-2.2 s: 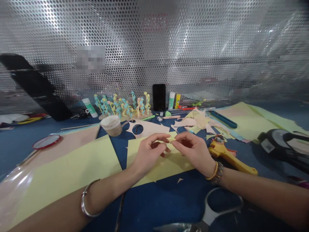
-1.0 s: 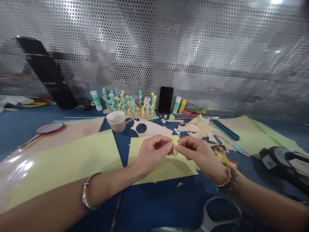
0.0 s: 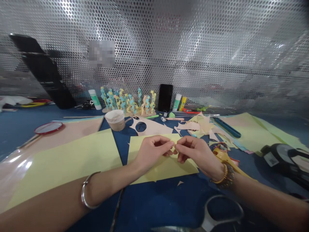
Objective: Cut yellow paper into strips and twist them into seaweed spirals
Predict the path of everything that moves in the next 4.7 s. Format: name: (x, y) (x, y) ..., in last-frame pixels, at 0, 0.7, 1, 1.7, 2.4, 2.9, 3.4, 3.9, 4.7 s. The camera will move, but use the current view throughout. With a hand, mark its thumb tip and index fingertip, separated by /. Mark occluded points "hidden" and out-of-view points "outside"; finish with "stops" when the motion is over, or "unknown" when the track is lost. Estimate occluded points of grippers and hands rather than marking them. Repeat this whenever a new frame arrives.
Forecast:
narrow yellow paper strip: (174, 148) (174, 145) (174, 146) (175, 148) (169, 135) (168, 133) stops

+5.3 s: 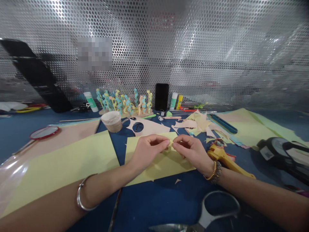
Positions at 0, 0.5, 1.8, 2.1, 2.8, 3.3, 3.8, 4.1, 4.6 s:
narrow yellow paper strip: (170, 144) (171, 142) (171, 143) (171, 143) (171, 141) (172, 143) (168, 136) stops
right hand: (172, 144)/(173, 147) (174, 139)/(172, 142) (172, 143)/(172, 147) (172, 141)/(174, 147) (173, 141)/(174, 147) (172, 143)/(169, 142) (171, 143)/(171, 145) stops

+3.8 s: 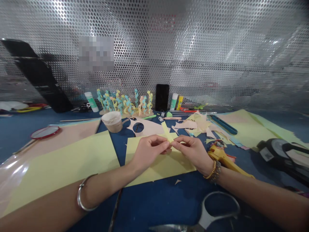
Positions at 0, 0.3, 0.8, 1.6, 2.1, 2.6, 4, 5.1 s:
narrow yellow paper strip: (168, 136) (168, 136) (169, 137) (170, 143) (169, 143) (170, 142) (172, 144) (169, 139)

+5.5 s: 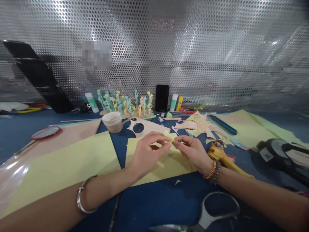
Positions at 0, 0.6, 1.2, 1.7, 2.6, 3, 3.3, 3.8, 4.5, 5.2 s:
right hand: (172, 142)/(173, 145) (171, 145)/(172, 149) (171, 143)/(172, 147) (176, 137)/(177, 148) (171, 145)/(172, 147) (172, 143)/(173, 146) (175, 140)/(174, 147) (174, 141)/(172, 143) (172, 143)/(174, 146) (172, 144)/(173, 145)

